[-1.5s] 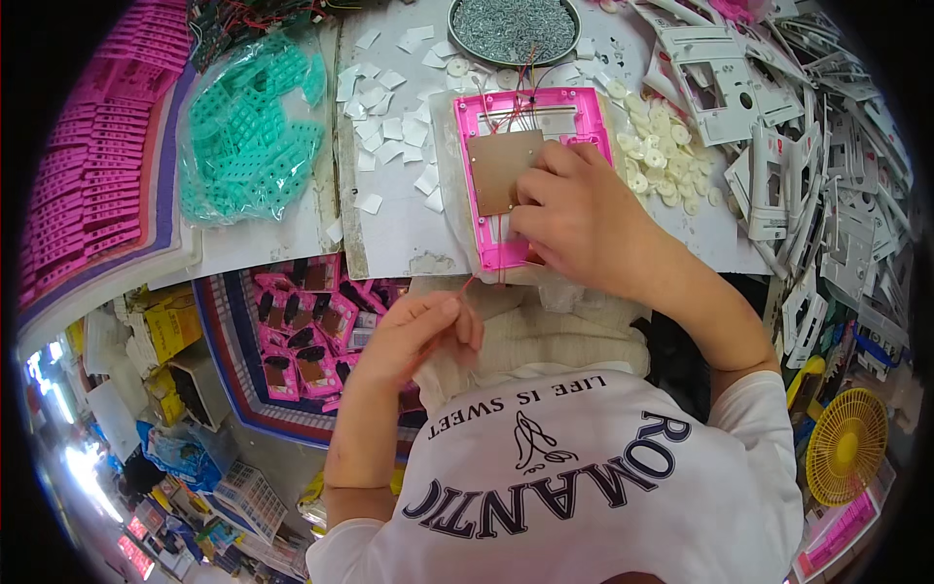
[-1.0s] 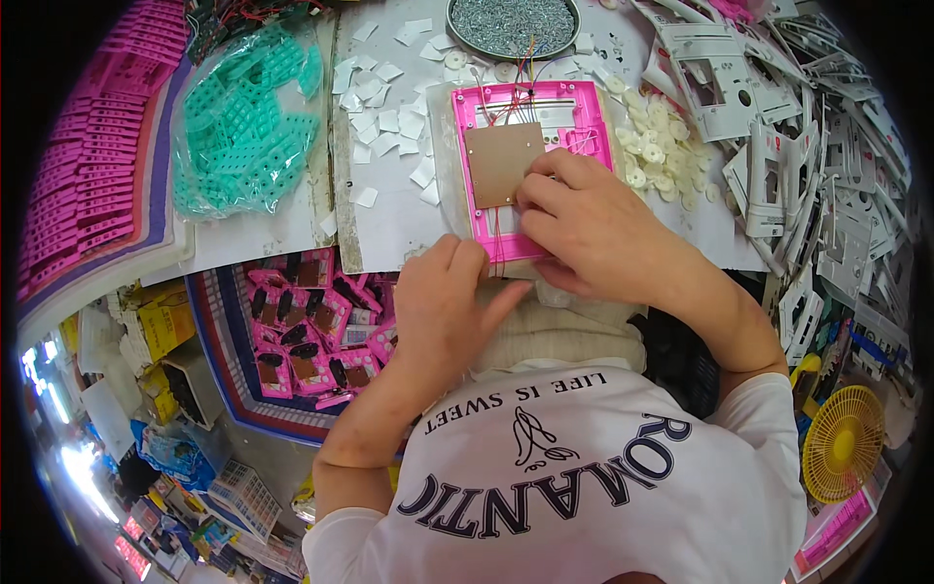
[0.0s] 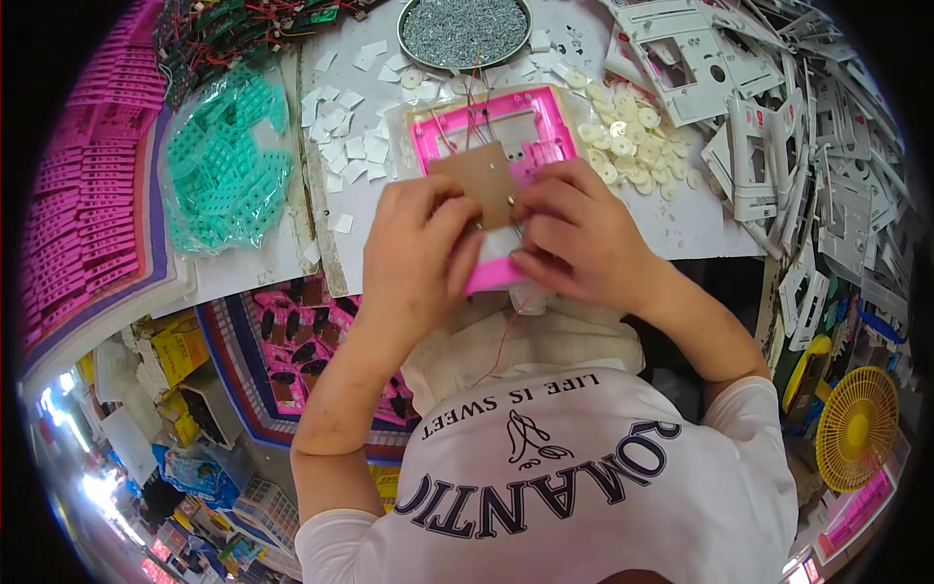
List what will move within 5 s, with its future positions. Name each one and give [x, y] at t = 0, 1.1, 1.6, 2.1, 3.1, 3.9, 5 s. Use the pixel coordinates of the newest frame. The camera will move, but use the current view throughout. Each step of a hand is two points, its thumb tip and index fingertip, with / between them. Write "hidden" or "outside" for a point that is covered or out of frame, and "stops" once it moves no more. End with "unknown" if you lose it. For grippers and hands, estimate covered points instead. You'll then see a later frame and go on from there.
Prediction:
left hand: [470, 239]/[475, 206] [478, 219]/[492, 198] [493, 236]/[504, 223] [493, 242]/[497, 229] [451, 241]/[454, 231] [467, 235]/[462, 221] [468, 237]/[468, 227]
right hand: [524, 255]/[537, 238] [521, 375]/[516, 364] [539, 375]/[540, 365] [659, 223]/[667, 190] [478, 236]/[477, 224] [491, 224]/[489, 215] [493, 219]/[489, 196]

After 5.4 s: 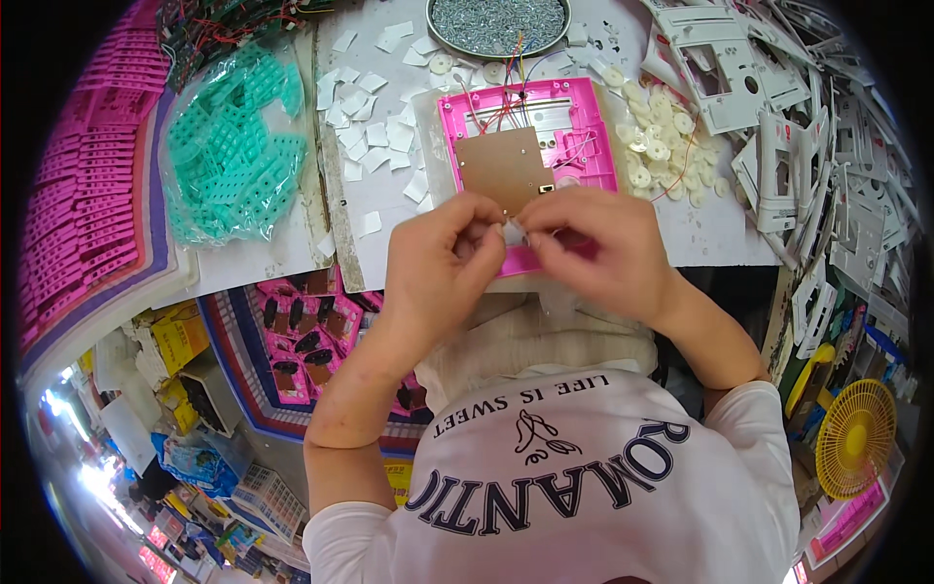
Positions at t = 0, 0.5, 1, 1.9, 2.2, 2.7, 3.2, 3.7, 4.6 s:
left hand: [497, 232]/[497, 227] [514, 242]/[501, 231] [490, 226]/[503, 219] [492, 229]/[498, 209] [489, 232]/[497, 217] [432, 198]/[407, 181] [446, 192]/[454, 201] [461, 187]/[489, 194] [492, 296]/[496, 240]
right hand: [538, 242]/[528, 228] [530, 244]/[527, 228] [531, 262]/[526, 248] [532, 254]/[532, 244] [534, 254]/[533, 247] [541, 268]/[507, 232] [530, 262]/[503, 215] [549, 273]/[521, 235] [596, 258]/[600, 244]

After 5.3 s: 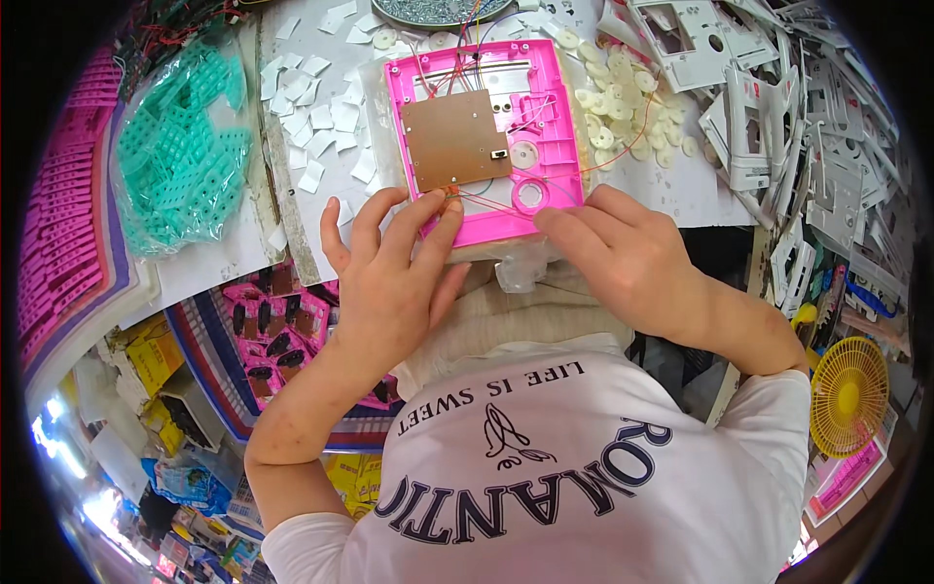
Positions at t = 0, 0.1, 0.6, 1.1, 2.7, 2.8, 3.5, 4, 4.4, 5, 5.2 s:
left hand: [446, 269]/[460, 208] [446, 266]/[459, 207] [442, 262]/[457, 209] [538, 292]/[552, 223] [420, 70]/[406, 56] [413, 68]/[399, 44] [437, 70]/[432, 59] [463, 79]/[462, 54] [407, 66]/[401, 53] [484, 90]/[483, 82] [483, 96]/[484, 88]
right hand: [573, 251]/[550, 220] [570, 249]/[540, 212] [564, 233]/[551, 208] [572, 234]/[581, 211] [484, 80]/[495, 70] [482, 80]/[493, 69] [476, 90]/[484, 74] [487, 62]/[473, 36] [518, 75]/[513, 62] [529, 137]/[544, 135] [519, 146]/[535, 142]

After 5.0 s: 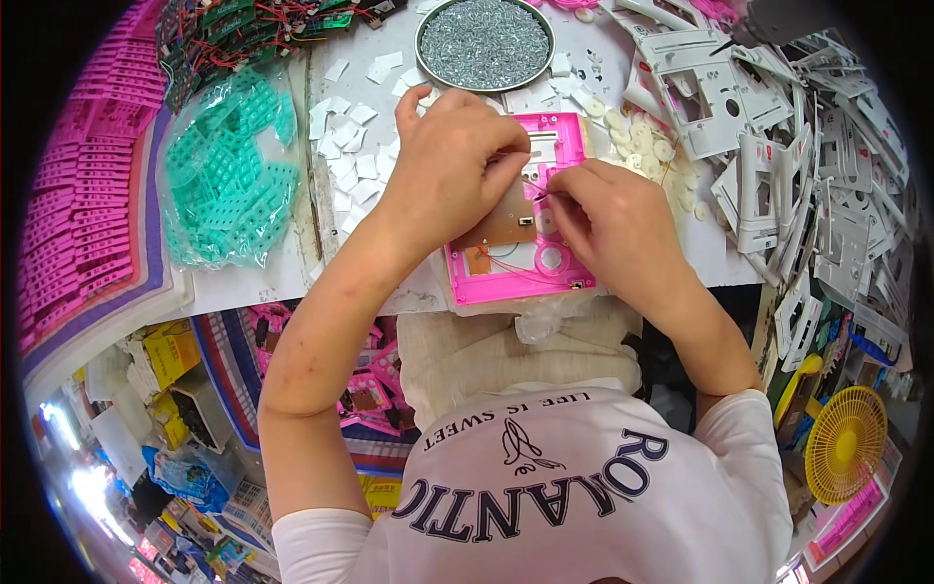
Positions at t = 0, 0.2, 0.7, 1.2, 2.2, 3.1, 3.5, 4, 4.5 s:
left hand: [515, 158]/[514, 150] [514, 163]/[515, 155] [532, 188]/[525, 182] [514, 157]/[505, 146] [514, 152]/[507, 147] [459, 115]/[431, 110] [466, 139]/[461, 108] [480, 175]/[476, 168] [475, 171]/[473, 164]
right hand: [552, 206]/[566, 204] [543, 213]/[557, 210] [552, 211]/[559, 200] [548, 186]/[543, 164] [560, 208]/[544, 184] [548, 172]/[530, 141] [490, 135]/[482, 116] [545, 154]/[504, 109] [546, 34]/[527, 11]

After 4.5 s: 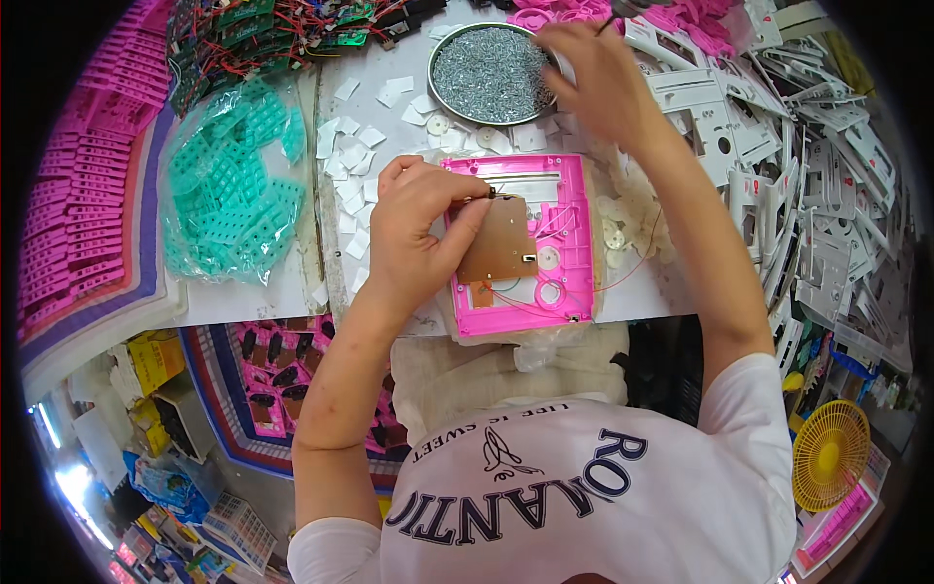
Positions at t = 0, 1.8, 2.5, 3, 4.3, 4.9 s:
black plastic module: hidden [563, 264] [501, 208] [502, 220] [497, 232] [497, 232]
left hand: [484, 202]/[484, 195] [464, 187]/[463, 174] [464, 201]/[467, 189] [473, 209]/[473, 199] [466, 255]/[476, 229] [479, 222]/[471, 213]
right hand: [557, 68]/[541, 43] [567, 328]/[565, 247] [547, 229]/[553, 175] [537, 253]/[532, 203] [527, 266]/[507, 235] [530, 272]/[514, 230]

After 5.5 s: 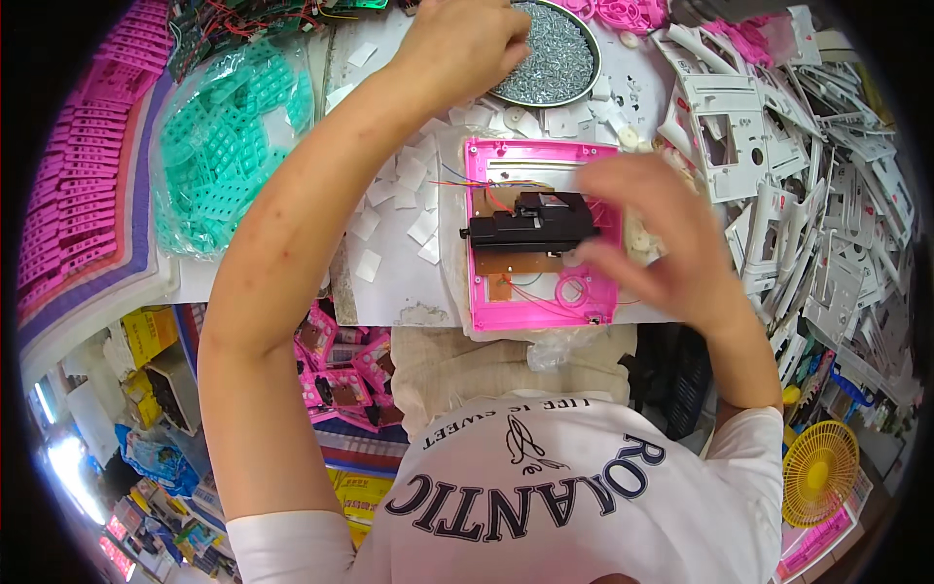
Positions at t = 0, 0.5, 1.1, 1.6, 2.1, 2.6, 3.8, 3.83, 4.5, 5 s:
black plastic module: [531, 225] [531, 225] [542, 221] [530, 226] [526, 228] [535, 226] [537, 164] [536, 164] [551, 160] [551, 160]
gray electric screwdriver: [722, 9] [763, 34] [811, 352] [765, 261] [728, 284] [752, 155] [812, 61] [812, 61] [795, 46] [846, 232]
left hand: [524, 45]/[504, 41] [548, 85]/[547, 77] [544, 259]/[538, 237] [518, 257]/[509, 201] [521, 260]/[514, 210] [519, 253]/[512, 209] [514, 216]/[515, 164] [509, 207]/[510, 161] [540, 48]/[525, 44] [587, 220]/[588, 211]

